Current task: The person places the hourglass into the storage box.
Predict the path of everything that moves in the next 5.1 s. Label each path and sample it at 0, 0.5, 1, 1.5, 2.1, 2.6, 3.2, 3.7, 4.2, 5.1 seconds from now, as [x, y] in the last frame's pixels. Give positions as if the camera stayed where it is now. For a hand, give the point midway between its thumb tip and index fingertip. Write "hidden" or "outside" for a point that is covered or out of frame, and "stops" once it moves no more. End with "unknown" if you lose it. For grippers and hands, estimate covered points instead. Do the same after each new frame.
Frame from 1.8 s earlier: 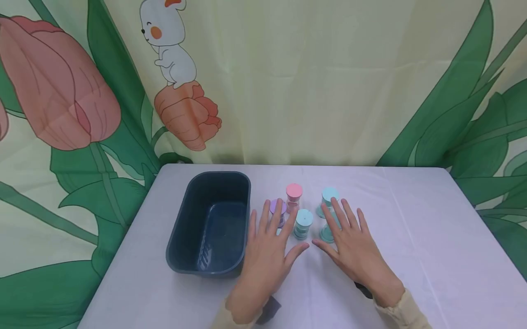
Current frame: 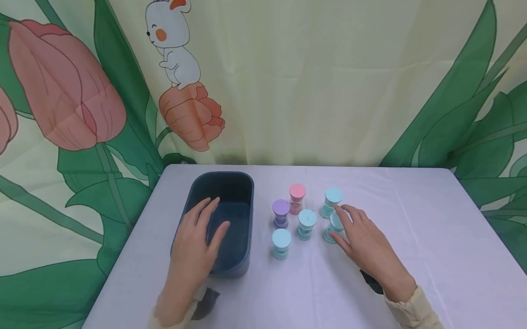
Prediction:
light blue hourglass: [333, 228] [333, 228] [333, 228] [333, 228] [333, 227] [335, 221] [338, 209] [325, 202] [316, 192] [288, 179]
left hand: [226, 212] [199, 211] [185, 210] stops
right hand: [336, 224] [338, 225] [338, 225] [338, 224] [337, 223] [340, 215] [345, 205] [334, 199] [323, 189] [293, 174]

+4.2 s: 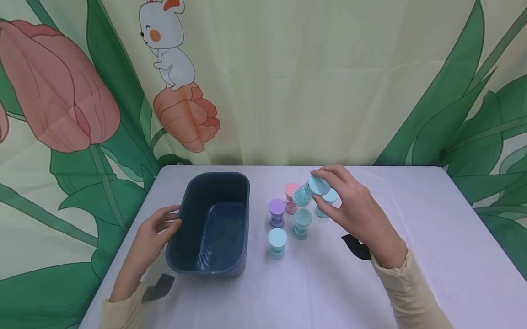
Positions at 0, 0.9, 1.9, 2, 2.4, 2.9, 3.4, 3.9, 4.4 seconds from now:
light blue hourglass: [310, 191] [283, 178] [253, 177] [251, 177] [239, 178] [226, 179] [221, 181] [218, 183] [215, 186]
right hand: [318, 188] [288, 174] [255, 172] [252, 172] [239, 173] [224, 173] [217, 174] [211, 176] [208, 178]

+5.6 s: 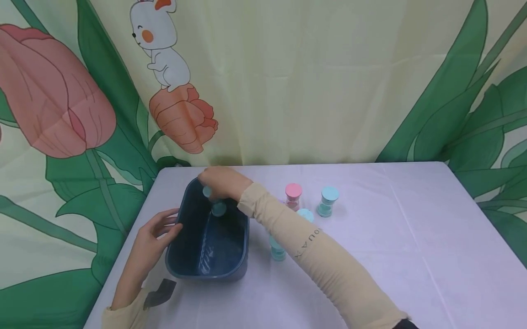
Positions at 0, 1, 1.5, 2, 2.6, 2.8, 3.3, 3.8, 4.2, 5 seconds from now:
right hand: [209, 193] [205, 201] [204, 196] [215, 190] [230, 187] [239, 187] [264, 184] [292, 184] [308, 185] [325, 190]

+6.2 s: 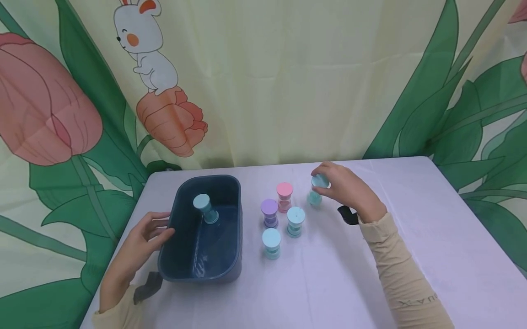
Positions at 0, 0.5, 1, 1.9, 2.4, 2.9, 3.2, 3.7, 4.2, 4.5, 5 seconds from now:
light blue hourglass: [317, 190] [310, 183] [302, 177] [285, 173] [272, 174] [258, 174] [251, 173] [240, 177] [230, 179] [226, 182] [224, 191]
right hand: [318, 185] [312, 178] [304, 173] [289, 168] [274, 168] [258, 169] [251, 169] [240, 172] [230, 174] [224, 178] [221, 187]

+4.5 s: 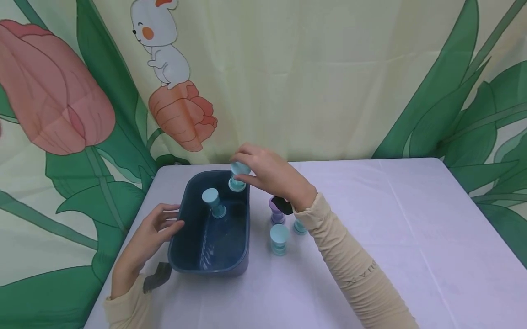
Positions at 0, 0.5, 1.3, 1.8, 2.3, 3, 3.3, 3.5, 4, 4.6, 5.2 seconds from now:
light blue hourglass: [239, 176] [236, 185] [235, 193] [232, 197] [233, 200] stops
right hand: [235, 172] [232, 182] [228, 190] [225, 195] [227, 198] [228, 200] [228, 196] [230, 193] [245, 189] [263, 186] [283, 186]

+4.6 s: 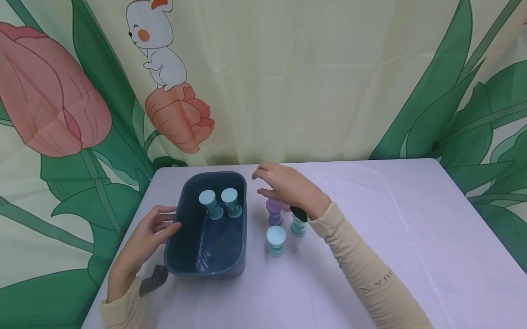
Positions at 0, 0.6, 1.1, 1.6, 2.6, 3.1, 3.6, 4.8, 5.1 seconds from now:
pink hourglass: [289, 194] [289, 194] [289, 194] [290, 195] [287, 187] [284, 184] [278, 181] [257, 178] [251, 177]
right hand: [259, 188] [280, 188] [289, 187] [290, 191] [288, 187] [285, 182] [279, 179] [257, 176] [251, 175]

